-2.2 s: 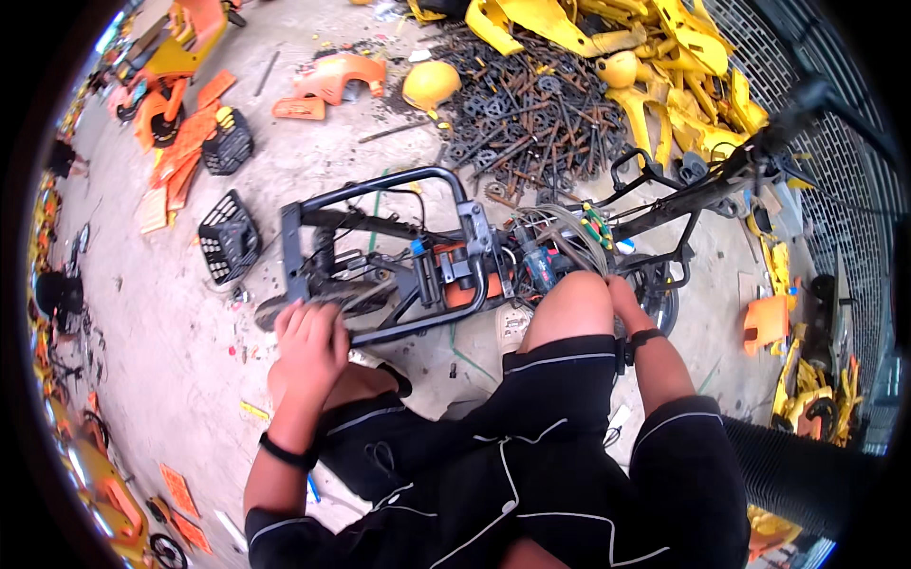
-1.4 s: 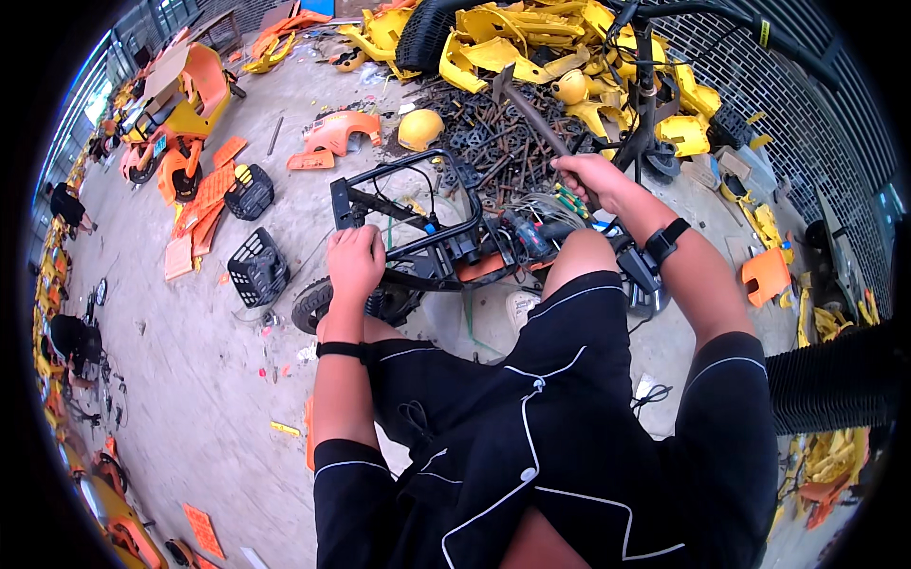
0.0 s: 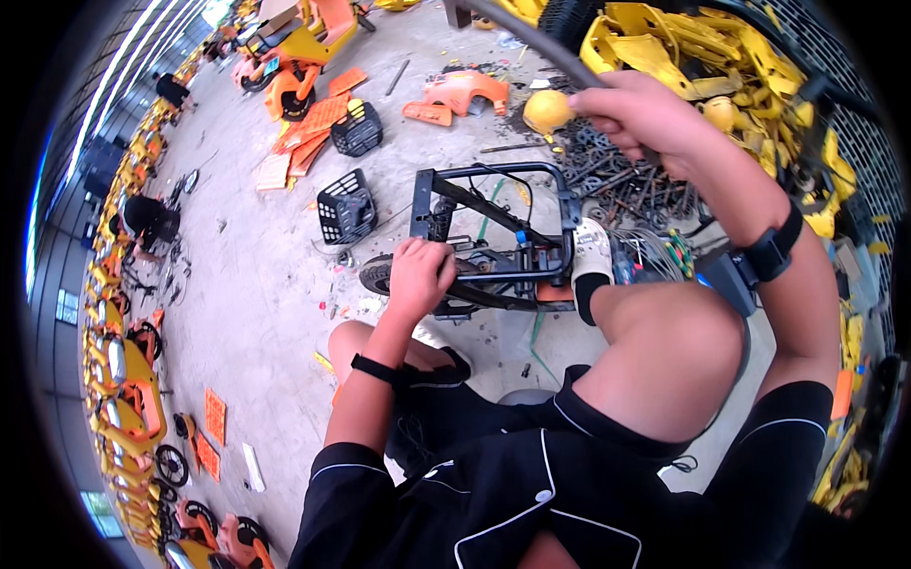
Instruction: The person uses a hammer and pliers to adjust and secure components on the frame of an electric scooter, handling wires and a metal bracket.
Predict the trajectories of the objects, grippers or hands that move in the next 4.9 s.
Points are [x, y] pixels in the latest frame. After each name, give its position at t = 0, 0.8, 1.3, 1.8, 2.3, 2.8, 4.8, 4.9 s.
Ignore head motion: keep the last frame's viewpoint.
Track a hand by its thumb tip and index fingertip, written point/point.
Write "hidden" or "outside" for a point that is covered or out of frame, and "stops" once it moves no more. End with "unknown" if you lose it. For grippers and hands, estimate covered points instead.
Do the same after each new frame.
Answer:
metal hammer with dark handle: [534, 40] [436, 168] [444, 130] [464, 195] [462, 215] [464, 167] [473, 180] [463, 186]
thin metal wire: hidden [406, 212] [422, 229] [439, 228] [417, 242] [441, 223] stops
left hand: [452, 258]/[449, 254] [388, 239]/[396, 241] [407, 246]/[406, 241] [418, 244]/[414, 248] [408, 251]/[408, 249] [410, 244]/[409, 244] [411, 238]/[410, 241] [412, 237]/[411, 240]
right hand: [572, 97]/[592, 113] [478, 191]/[504, 186] [508, 164]/[527, 164] [515, 212]/[536, 204] [510, 234]/[533, 225] [512, 207]/[529, 203] [523, 205]/[541, 201] [511, 217]/[530, 213]

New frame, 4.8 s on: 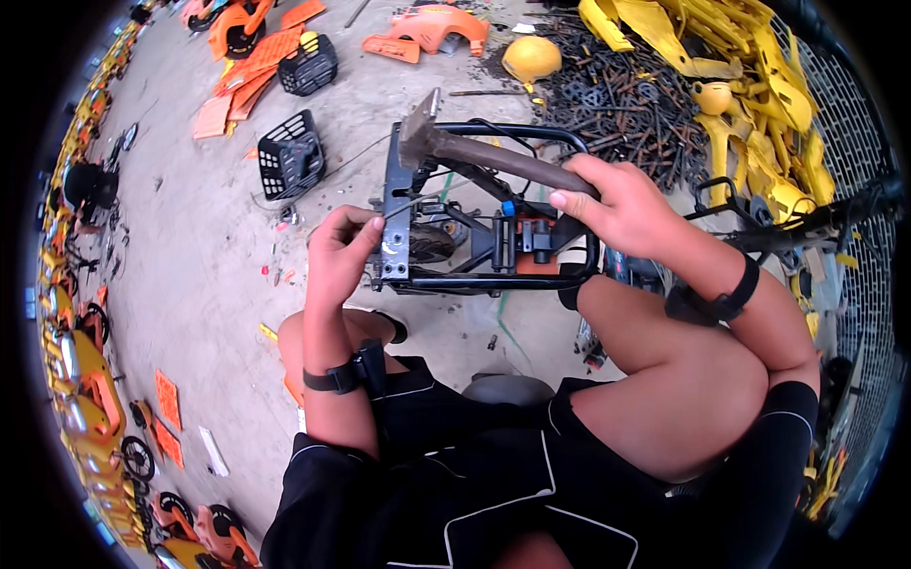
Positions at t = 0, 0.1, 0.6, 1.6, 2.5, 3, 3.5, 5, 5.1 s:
metal hammer with dark handle: [487, 156] [472, 163] [475, 184] [487, 160] [453, 186] [458, 178] [460, 198] [469, 168] [467, 185]
thin metal wire: [413, 203] [413, 200] [405, 203] [418, 195] [406, 207] [410, 205] [393, 217] [414, 197] [407, 205]
right hand: [552, 199]/[570, 192] [534, 214]/[553, 207] [532, 220]/[551, 216] [540, 211]/[558, 201] [514, 219]/[540, 207] [522, 216]/[550, 205] stops

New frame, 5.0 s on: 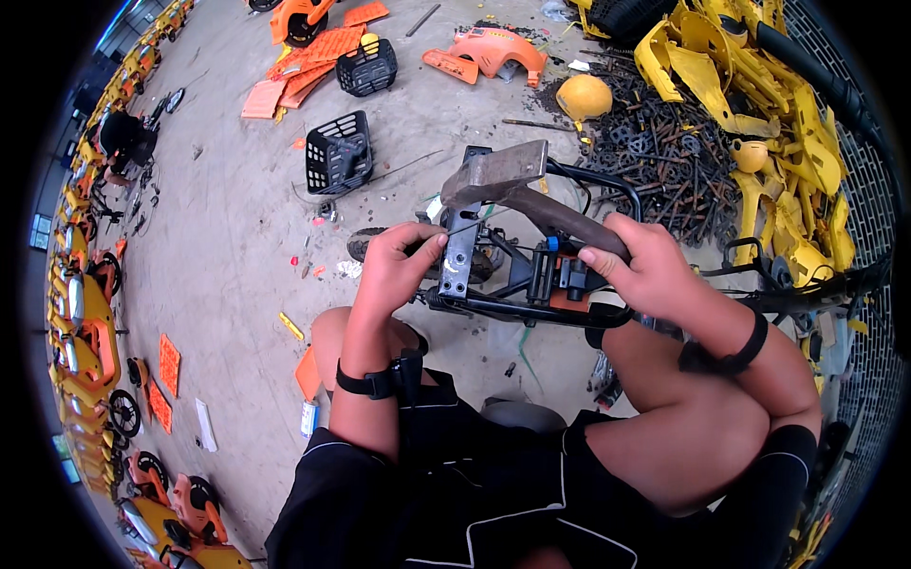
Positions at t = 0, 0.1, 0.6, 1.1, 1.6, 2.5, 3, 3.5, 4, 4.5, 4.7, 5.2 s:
metal hammer with dark handle: [538, 208] [531, 222] [541, 217] [550, 191] [537, 220] [546, 193] [531, 228] [540, 220] [537, 226] [531, 231] [534, 230] [537, 212]
thin metal wire: [475, 223] [467, 229] [472, 230] [473, 223] [465, 231] [477, 226] [457, 238] [477, 233] [468, 238] [466, 238] [454, 240] [475, 231]
left hand: [442, 241]/[441, 237] [441, 241]/[440, 237] [441, 244]/[440, 238] [434, 249]/[441, 236] [433, 254]/[443, 238] [432, 253]/[443, 238] [432, 253]/[442, 238] [433, 249]/[440, 239] [444, 247]/[438, 247] [444, 244]/[439, 247] [426, 252]/[426, 250] [412, 249]/[413, 247]
right hand: [582, 258]/[602, 251] [583, 260]/[602, 253] [592, 258]/[612, 249] [588, 252]/[604, 246] [581, 253]/[602, 246] [588, 253]/[605, 248] [579, 259]/[602, 254] [585, 256]/[604, 253] [586, 257]/[609, 249] [577, 261]/[599, 255] [580, 265]/[599, 257] [576, 241]/[591, 250]

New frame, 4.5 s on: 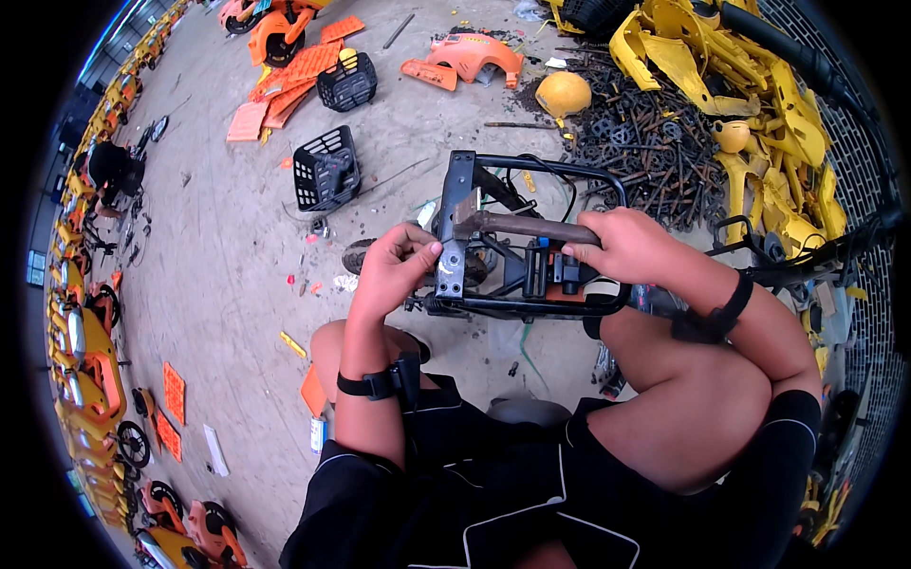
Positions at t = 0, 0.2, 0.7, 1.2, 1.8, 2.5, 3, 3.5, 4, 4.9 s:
metal hammer with dark handle: [521, 226] [524, 225] [525, 207] [506, 225] [519, 224] [525, 221] [523, 215] [530, 215] [527, 229] [528, 187]
thin metal wire: [458, 239] [447, 242] [467, 231] [425, 246] [444, 239] [455, 237] [458, 236] [462, 237] [453, 237] [478, 224]
left hand: [438, 247]/[433, 249] [421, 255]/[421, 254] [406, 254]/[407, 252] [413, 253]/[413, 252] [422, 253]/[421, 250] [432, 249]/[432, 246] [432, 249]/[432, 246] [418, 256]/[418, 254] [437, 246]/[437, 246] [439, 246]/[438, 244]
right hand: [568, 252]/[589, 245] [571, 255]/[590, 247] [565, 231]/[581, 240] [549, 253]/[578, 243] [557, 245]/[584, 237] [564, 238]/[585, 239] [559, 243]/[589, 246] [564, 236]/[592, 242] [563, 247]/[589, 243] [567, 229]/[582, 236]

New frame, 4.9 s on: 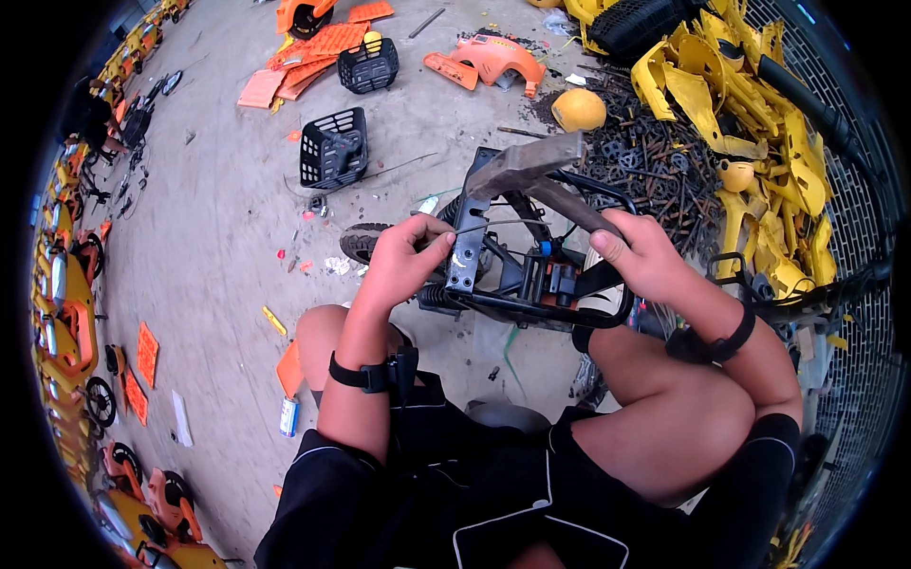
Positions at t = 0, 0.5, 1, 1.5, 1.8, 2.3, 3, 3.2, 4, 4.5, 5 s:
metal hammer with dark handle: [552, 195] [538, 225] [571, 170] [578, 185] [557, 195] [538, 226] [551, 212] [546, 198] [537, 224] [563, 186] [570, 182]
thin metal wire: [492, 223] [472, 232] [493, 227] [497, 225] [491, 222] [466, 232] [488, 229] [496, 226] [460, 236] [481, 229] [482, 227]
left hand: [451, 240]/[449, 238] [449, 243]/[446, 241] [442, 241]/[440, 239] [443, 239]/[440, 239] [442, 241]/[439, 240] [447, 241]/[445, 240] [452, 244]/[449, 242] [451, 242]/[448, 242] [430, 249]/[430, 243] stops
right hand: [585, 240]/[595, 249] [577, 248]/[598, 250] [602, 218]/[608, 236] [595, 234]/[606, 241] [585, 240]/[599, 243] [583, 243]/[597, 243] [587, 246]/[598, 247] [584, 238]/[599, 240] [571, 252]/[595, 255] [592, 236]/[606, 234] [588, 238]/[601, 242]

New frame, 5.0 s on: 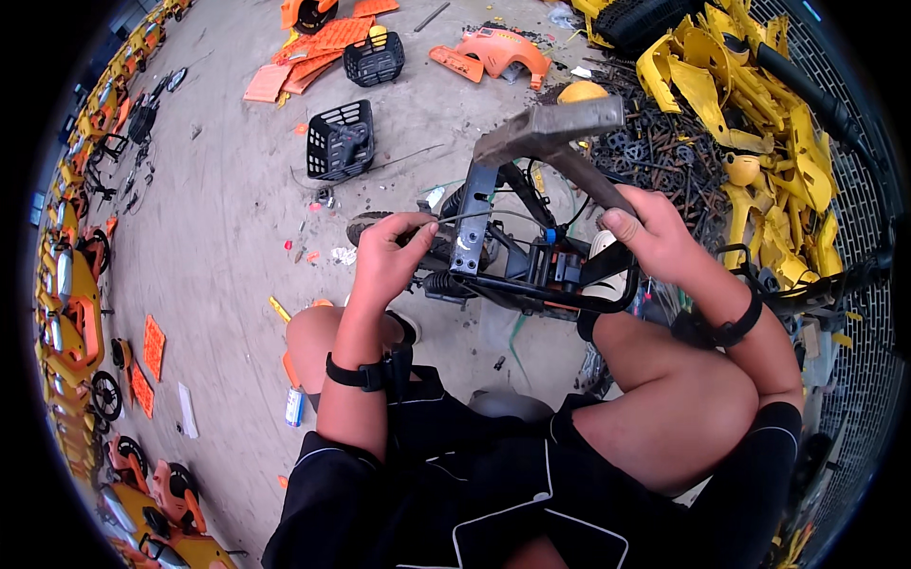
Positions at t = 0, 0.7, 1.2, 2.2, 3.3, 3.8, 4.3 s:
metal hammer with dark handle: [572, 165] [553, 178] [559, 191] [567, 165] [550, 168] [539, 207] [569, 150]
thin metal wire: [487, 212] [488, 209] [492, 209] [488, 211] [490, 211] [466, 214] [488, 209]
right hand: [590, 220]/[604, 225] [587, 227]/[604, 228] [588, 226]/[603, 224] [595, 216]/[605, 219] [586, 217]/[600, 225] [579, 234]/[598, 237] [595, 205]/[603, 220]

